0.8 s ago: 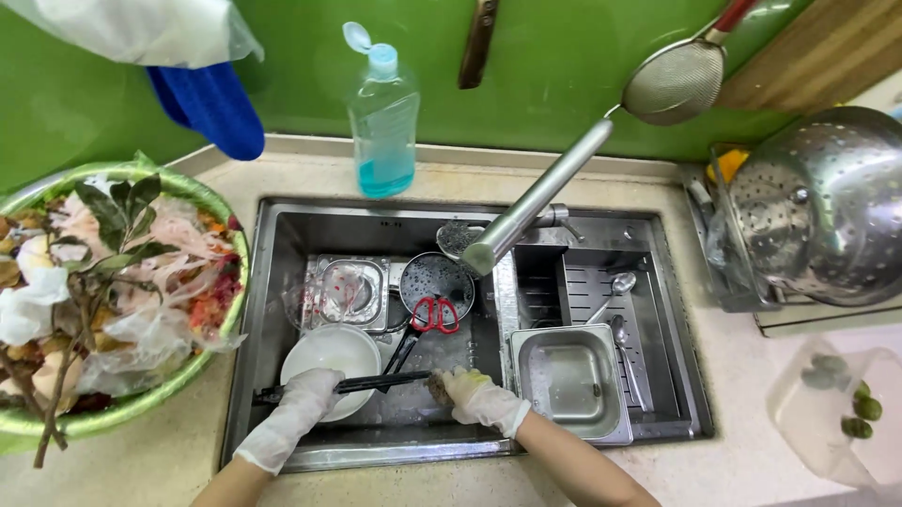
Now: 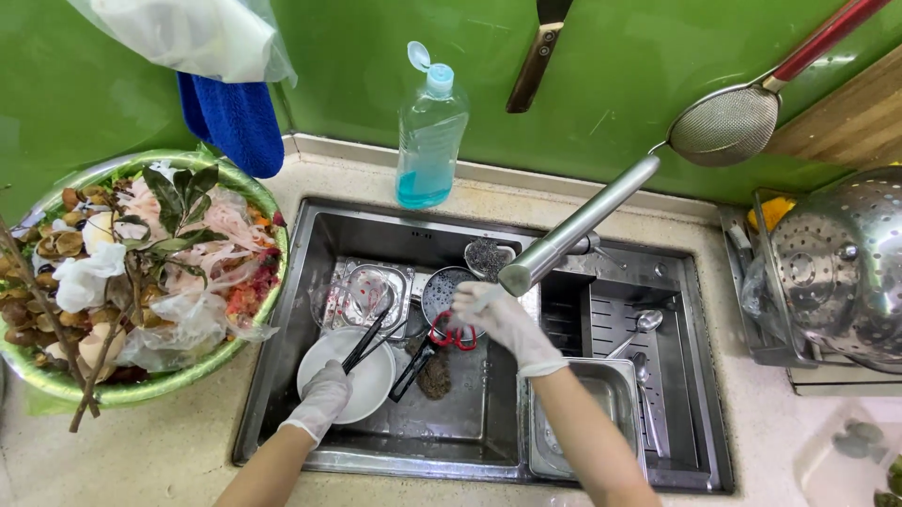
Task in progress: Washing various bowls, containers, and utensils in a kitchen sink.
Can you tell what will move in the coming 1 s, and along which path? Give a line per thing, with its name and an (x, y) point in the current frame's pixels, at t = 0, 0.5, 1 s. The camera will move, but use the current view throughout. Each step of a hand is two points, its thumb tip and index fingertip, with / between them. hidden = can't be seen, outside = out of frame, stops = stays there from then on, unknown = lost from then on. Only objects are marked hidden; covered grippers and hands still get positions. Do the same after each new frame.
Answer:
bunch of black chopsticks: (358, 349) (374, 336) (374, 336)
left hand: (353, 374)/(336, 373) (442, 290)/(471, 299) (460, 281)/(492, 282)
right hand: (471, 293)/(462, 284) (465, 290)/(461, 295) (482, 287)/(481, 277)

